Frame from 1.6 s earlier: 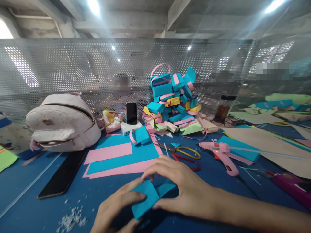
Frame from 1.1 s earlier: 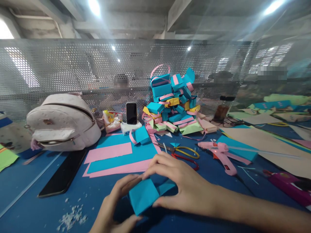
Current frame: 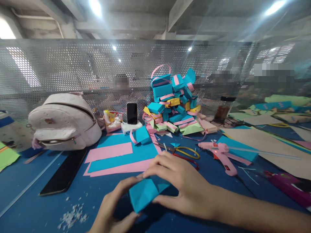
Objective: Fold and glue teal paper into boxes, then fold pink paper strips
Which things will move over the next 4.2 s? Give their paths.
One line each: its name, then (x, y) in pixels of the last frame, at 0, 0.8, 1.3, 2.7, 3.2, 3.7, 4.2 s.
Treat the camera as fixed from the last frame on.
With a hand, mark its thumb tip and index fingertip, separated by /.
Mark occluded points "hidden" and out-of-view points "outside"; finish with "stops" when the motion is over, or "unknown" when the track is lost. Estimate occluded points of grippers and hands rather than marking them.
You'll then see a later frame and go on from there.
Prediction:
left hand: (141, 211)/(139, 180) (140, 211)/(139, 181) (141, 213)/(140, 183) (137, 208)/(139, 184) (137, 204)/(137, 180) (140, 211)/(139, 184) (142, 212)/(141, 184)
right hand: (153, 201)/(144, 179) (150, 205)/(143, 182) (151, 207)/(143, 183) (151, 220)/(142, 182) (155, 206)/(147, 178) (150, 217)/(141, 182) (150, 210)/(151, 207)

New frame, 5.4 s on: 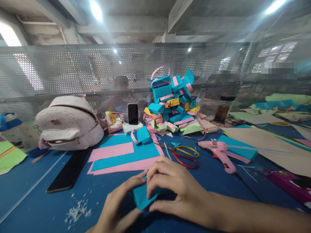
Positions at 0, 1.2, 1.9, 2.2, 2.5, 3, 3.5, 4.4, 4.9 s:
teal paper box: (147, 199) (146, 200) (144, 202) (143, 202) (144, 200) (145, 197) (146, 195) (151, 194) (152, 193)
right hand: (148, 210)/(150, 198) (148, 214)/(149, 202) (147, 212)/(148, 206) (147, 209)/(149, 206) (148, 211)/(150, 205) (149, 203)/(150, 201) (153, 196)/(153, 196) (158, 190)/(159, 191) (162, 189)/(162, 190)

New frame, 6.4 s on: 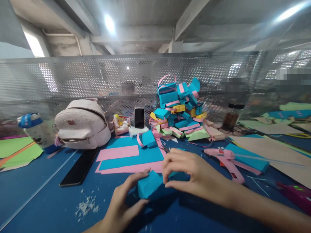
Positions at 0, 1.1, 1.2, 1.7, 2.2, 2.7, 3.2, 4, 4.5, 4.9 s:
teal paper box: (158, 189) (154, 187) (151, 188) (147, 191) (147, 192) (145, 193) (146, 192) (148, 183) (149, 184) (149, 187)
right hand: (166, 184)/(167, 184) (158, 185)/(160, 186) (156, 192)/(157, 192) (151, 193)/(152, 193) (148, 199)/(152, 198) (150, 198)/(151, 199) (150, 198)/(151, 197) (154, 180)/(154, 183) (153, 188)/(153, 185) (154, 187)/(153, 188)

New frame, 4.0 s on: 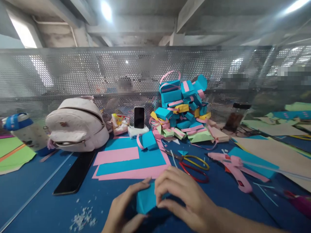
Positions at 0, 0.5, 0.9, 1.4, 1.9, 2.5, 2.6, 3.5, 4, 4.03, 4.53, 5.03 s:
teal paper box: (151, 202) (152, 202) (152, 205) (152, 212) (154, 209) (163, 209) (163, 210) (163, 210) (163, 210) (163, 210) (163, 209) (168, 216)
left hand: (148, 214)/(148, 187) (149, 214)/(148, 185) (149, 213)/(148, 188) (148, 218)/(149, 193) (146, 210)/(146, 188) (144, 205)/(145, 184) (144, 205)/(145, 185) (144, 206)/(145, 186) (145, 206)/(146, 186) (145, 206)/(146, 186) (143, 206)/(144, 186) (145, 223)/(150, 198)
right hand: (159, 203)/(159, 204) (158, 209)/(157, 205) (159, 208)/(158, 210) (159, 216)/(159, 216) (157, 206)/(159, 204) (166, 177)/(166, 182) (166, 175)/(165, 181) (163, 180)/(168, 184) (164, 175)/(163, 177) (164, 175)/(163, 177) (161, 178)/(166, 181) (163, 172)/(164, 175)

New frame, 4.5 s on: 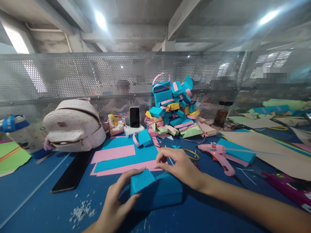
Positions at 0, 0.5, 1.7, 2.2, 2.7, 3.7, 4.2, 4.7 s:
teal paper box: (156, 191) (160, 195) outside outside outside (149, 188) stops
left hand: (139, 191)/(139, 172) (140, 204)/(144, 181) outside outside outside (137, 193)/(136, 172) stops
right hand: (153, 164)/(158, 166) (156, 160)/(156, 162) (114, 186)/(118, 194) (74, 201)/(71, 205) (106, 174)/(103, 181) (153, 180)/(155, 176) (155, 179)/(156, 184) (156, 174)/(160, 180)

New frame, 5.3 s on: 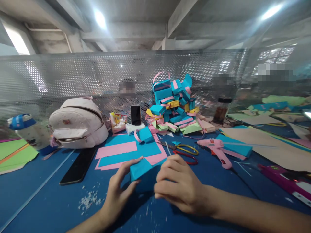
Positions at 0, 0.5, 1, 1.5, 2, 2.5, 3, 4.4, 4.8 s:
teal paper box: (148, 175) (153, 177) (155, 183) (154, 180) (148, 173) (140, 164) (145, 160) stops
left hand: (138, 178)/(138, 161) (140, 177)/(143, 161) (138, 176)/(141, 155) (138, 173)/(137, 157) (139, 173)/(139, 158) (130, 169)/(137, 157) (130, 173)/(145, 166) (134, 177)/(134, 161) (134, 174)/(136, 162)
right hand: (159, 188)/(155, 193) (154, 164)/(153, 161) (153, 165)/(155, 166) (154, 163)/(155, 164) (156, 170)/(156, 173) (152, 167)/(150, 166) (151, 172)/(154, 176) (161, 183)/(154, 168) (156, 184)/(145, 164)

